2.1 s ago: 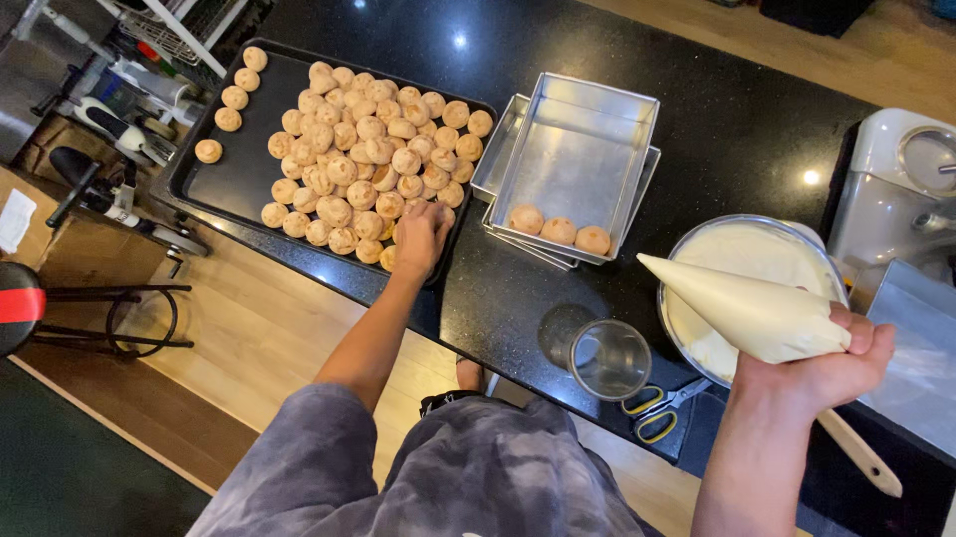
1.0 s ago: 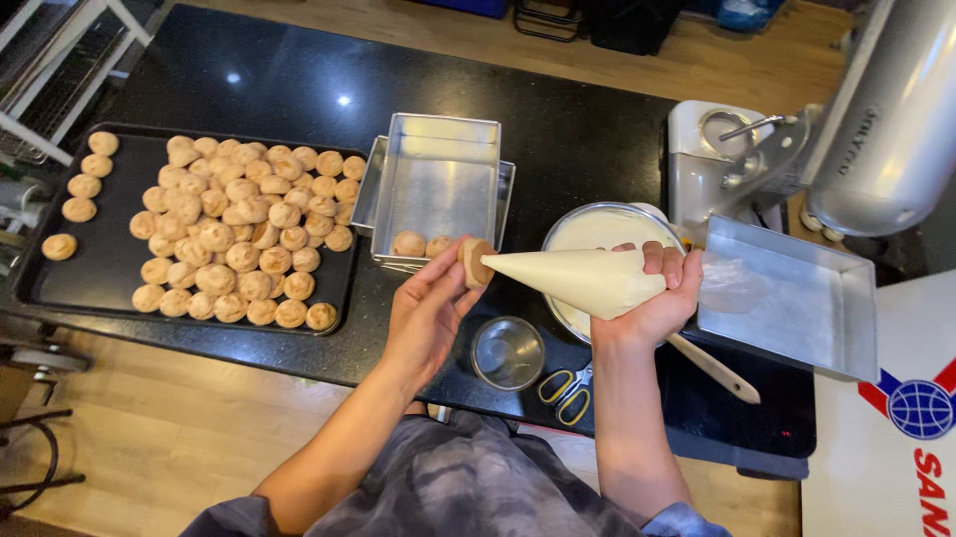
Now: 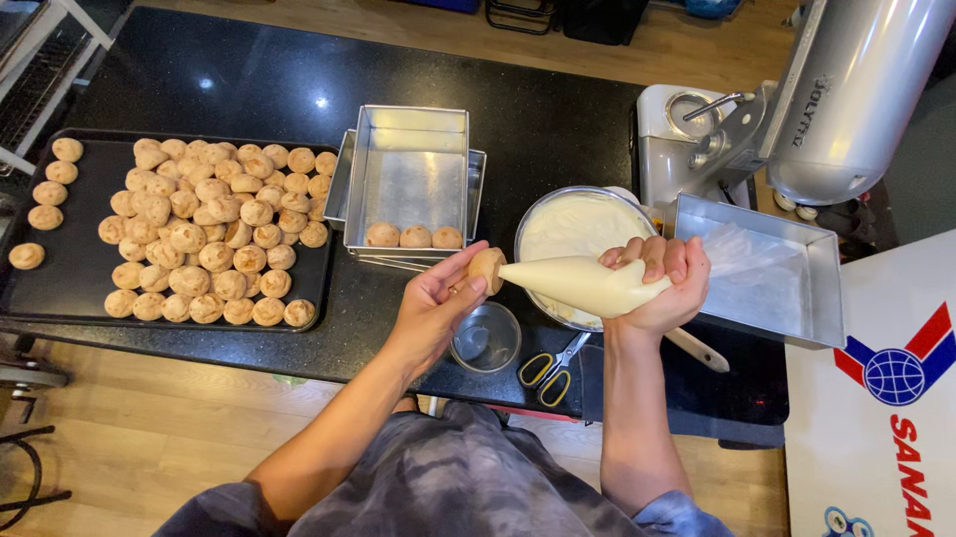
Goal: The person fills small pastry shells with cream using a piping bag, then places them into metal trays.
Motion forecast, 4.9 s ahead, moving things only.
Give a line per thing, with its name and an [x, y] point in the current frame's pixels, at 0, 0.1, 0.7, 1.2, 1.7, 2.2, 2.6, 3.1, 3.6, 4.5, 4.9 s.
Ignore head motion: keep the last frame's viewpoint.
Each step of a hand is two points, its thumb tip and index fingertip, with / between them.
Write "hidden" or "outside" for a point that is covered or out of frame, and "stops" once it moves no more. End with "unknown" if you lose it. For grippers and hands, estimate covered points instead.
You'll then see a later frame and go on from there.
cream-filled piping bag: [597, 283] [600, 285] [623, 292] [639, 302] [648, 305] [693, 323] [703, 336] [712, 339] [667, 324] [649, 346] [674, 359]
small round pastry puff: [487, 270] [489, 271] [512, 267] [538, 270] [549, 268] [559, 267] [576, 295] [572, 294] [566, 267] [558, 268] [456, 195]
left hand: [480, 281]/[485, 243] [482, 282]/[485, 245] [503, 279]/[507, 245] [539, 283]/[539, 250] [554, 286]/[552, 246] [560, 292]/[576, 253] [557, 307]/[597, 290] [576, 317]/[590, 283] [560, 264]/[569, 258] [555, 267]/[558, 259] [462, 212]/[461, 185]
right hand: [703, 240]/[677, 278] [705, 243]/[678, 279] [728, 266]/[698, 295] [740, 280]/[709, 306] [739, 296]/[714, 316] [796, 340]/[762, 354] [804, 356]/[768, 371] [812, 359]/[776, 374] [747, 339]/[723, 354] [729, 371]/[695, 379] [775, 396]/[733, 405]

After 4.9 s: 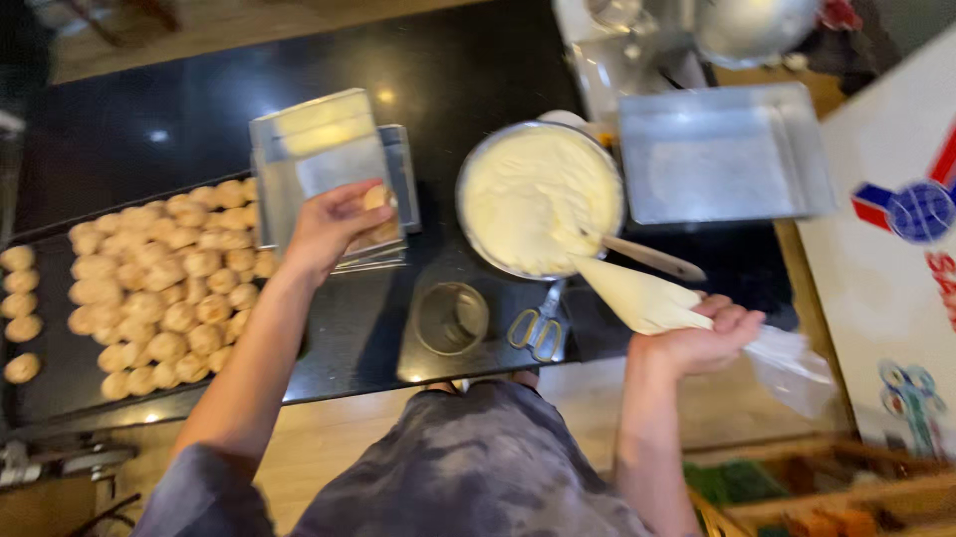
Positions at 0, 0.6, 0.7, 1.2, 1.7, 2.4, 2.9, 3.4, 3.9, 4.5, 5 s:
cream-filled piping bag: [650, 301] [633, 274] [631, 258] [579, 229] [554, 223] [451, 238] [474, 245] [489, 246] [501, 244] [510, 245] [538, 247]
small round pastry puff: [266, 264] [266, 264] [266, 264] [259, 269] [253, 274] [302, 278] [351, 280] [356, 280] [381, 276] [387, 274] [413, 266]
left hand: [384, 216]/[380, 186] [353, 216]/[343, 184] [293, 225]/[279, 205] [266, 271]/[246, 258] [255, 268]/[246, 261] [289, 293]/[304, 254] [356, 295]/[356, 252] [363, 297]/[364, 252] [388, 287]/[385, 249] [394, 287]/[390, 248] [419, 280]/[423, 243]
right hand: [763, 315]/[721, 335] [741, 266]/[711, 293] [728, 252]/[702, 274] [655, 193]/[639, 224] [615, 190]/[607, 218] [516, 173]/[500, 216] [551, 158]/[536, 210] [568, 163]/[551, 214] [581, 161]/[562, 211] [591, 166]/[576, 215] [635, 189]/[611, 225]

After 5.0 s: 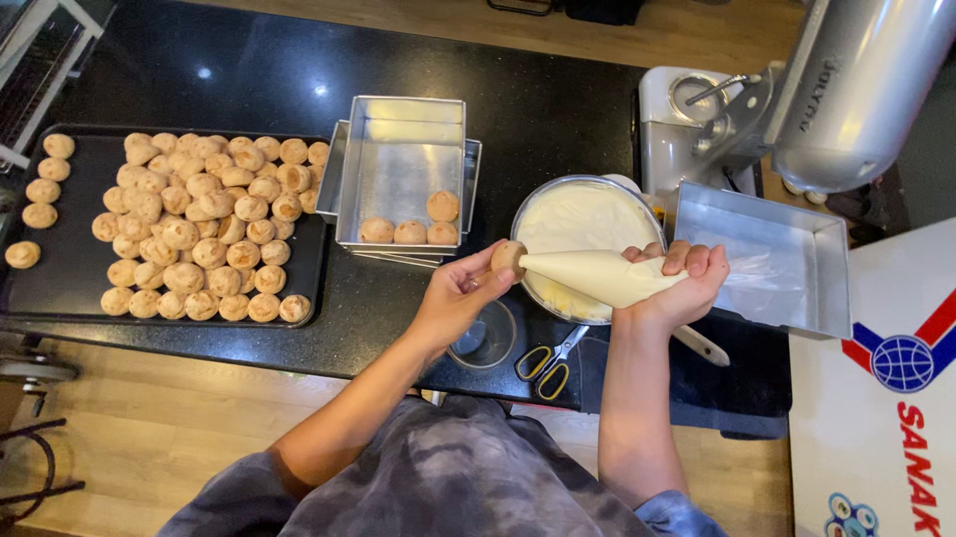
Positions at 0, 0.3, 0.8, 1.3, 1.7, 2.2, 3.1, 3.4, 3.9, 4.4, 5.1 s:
cream-filled piping bag: [615, 276] [653, 305] [702, 346] [677, 333] [647, 343] [686, 318] [698, 363] [685, 346] [607, 218] [637, 217] [662, 297]
small round pastry puff: [509, 260] [543, 266] [581, 273] [585, 302] [565, 256] [583, 256] [433, 182] [420, 209] [410, 199] stops
left hand: [506, 275]/[511, 243] [543, 277]/[547, 255] [574, 292]/[589, 257] [571, 315]/[599, 295] [560, 263]/[565, 244] [572, 255]/[579, 248] [444, 196]/[436, 167] [428, 209]/[422, 194] [622, 236]/[625, 179] [669, 195]/[677, 246] [411, 225]/[411, 218]
right hand: [723, 249]/[693, 274] [772, 303]/[733, 321] [815, 370]/[765, 377] [731, 350]/[684, 354] [679, 357]/[645, 365] [800, 346]/[753, 356] [818, 407]/[764, 405] [811, 371]/[756, 379] [581, 223]/[597, 240] [622, 245]/[622, 218] [739, 284]/[702, 278]

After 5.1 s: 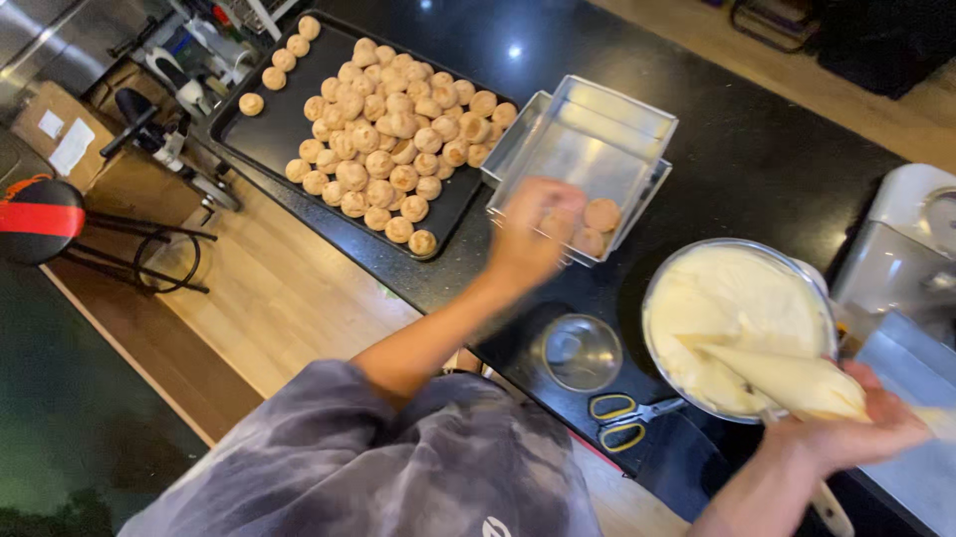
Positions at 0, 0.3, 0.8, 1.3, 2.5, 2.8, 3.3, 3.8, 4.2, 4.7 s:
cream-filled piping bag: [799, 385] [822, 407] [804, 384] [773, 407] [824, 366] stops
small round pastry puff: [423, 242] [423, 242] [424, 214] [423, 171] [704, 269] [701, 275] [699, 284] stops
left hand: [568, 207]/[570, 200] [421, 210]/[416, 203] [426, 214]/[422, 196] [423, 163]/[414, 158] [685, 263]/[711, 252] [685, 265]/[711, 258] [690, 280]/[713, 266] [695, 280]/[719, 267] stops
right hand: [915, 416]/[864, 387] [918, 451]/[872, 443] [900, 437]/[857, 420] [883, 489]/[818, 442] outside/[894, 414] outside/[899, 410] outside/[896, 409] outside/[898, 411] stops

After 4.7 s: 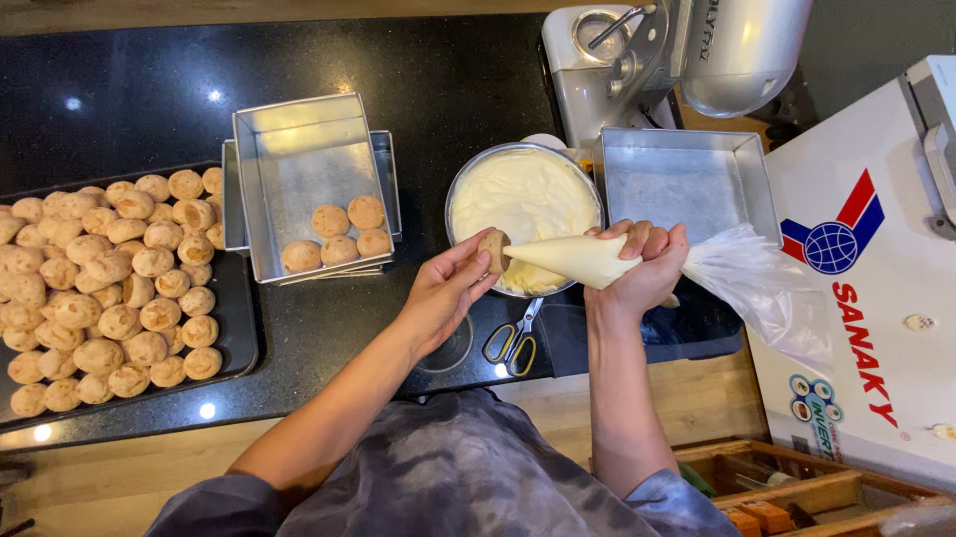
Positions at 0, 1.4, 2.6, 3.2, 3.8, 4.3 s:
cream-filled piping bag: [597, 260] [598, 260] [612, 265] [617, 270] [638, 292] [629, 285]
small round pastry puff: [494, 251] [498, 249] [514, 239] [519, 239] [526, 247] [530, 247]
left hand: [482, 256]/[495, 233] [489, 254]/[500, 234] [520, 258]/[513, 223] [524, 259]/[517, 226] [531, 265]/[521, 234] [528, 246]/[523, 243]
right hand: [688, 228]/[650, 262] [689, 231]/[651, 263] [686, 246]/[658, 272] [699, 264]/[663, 285] [724, 301]/[681, 315] [719, 304]/[669, 315]

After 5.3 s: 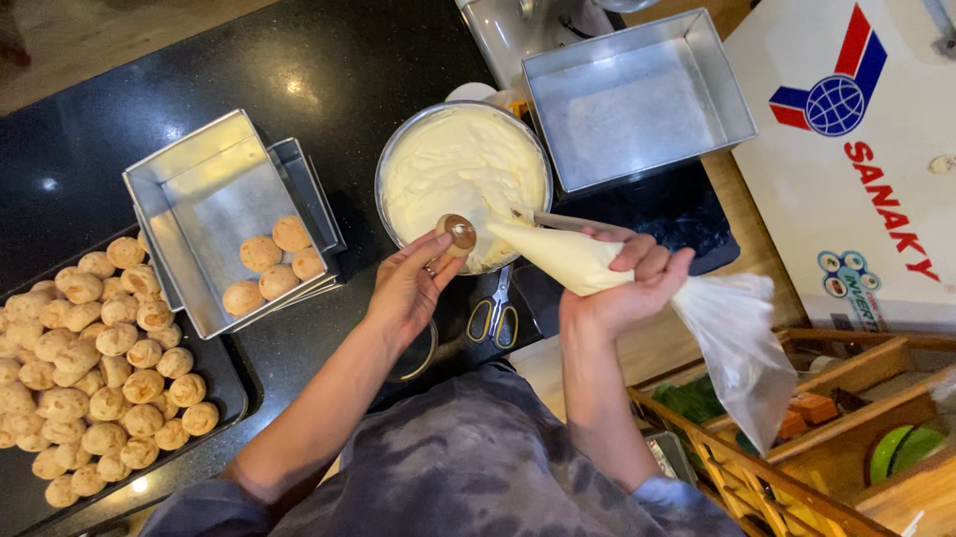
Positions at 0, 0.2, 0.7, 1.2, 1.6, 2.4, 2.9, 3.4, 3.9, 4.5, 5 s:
cream-filled piping bag: [586, 263] [560, 257] [567, 276] [547, 255] [445, 245] [346, 246] [297, 261] [295, 267] [379, 254] [440, 243] [448, 245]
small round pastry puff: [456, 234] [463, 231] [418, 241] [248, 281] [228, 287] [228, 279] stops
small round pastry puff: [175, 362] [175, 362] [175, 362] hidden hidden [188, 354] [171, 345] [237, 303] [311, 277] [355, 259] [368, 257]
left hand: [442, 240]/[447, 229] [450, 238]/[460, 227] [399, 251]/[404, 238] [237, 292]/[232, 271] [207, 291]/[199, 268] [186, 355]/[169, 352] [140, 353]/[141, 344] [179, 337]/[195, 296] [283, 307]/[281, 260] [334, 284]/[334, 239] [349, 279]/[351, 239]
right hand: [693, 258]/[639, 283] [664, 242]/[615, 273] [654, 273]/[617, 290] [658, 242]/[610, 275] [536, 205]/[504, 248] [392, 166]/[376, 226] [332, 178]/[321, 236] [344, 176]/[337, 242] [430, 155]/[432, 223] [507, 156]/[495, 221] [516, 157]/[507, 218]

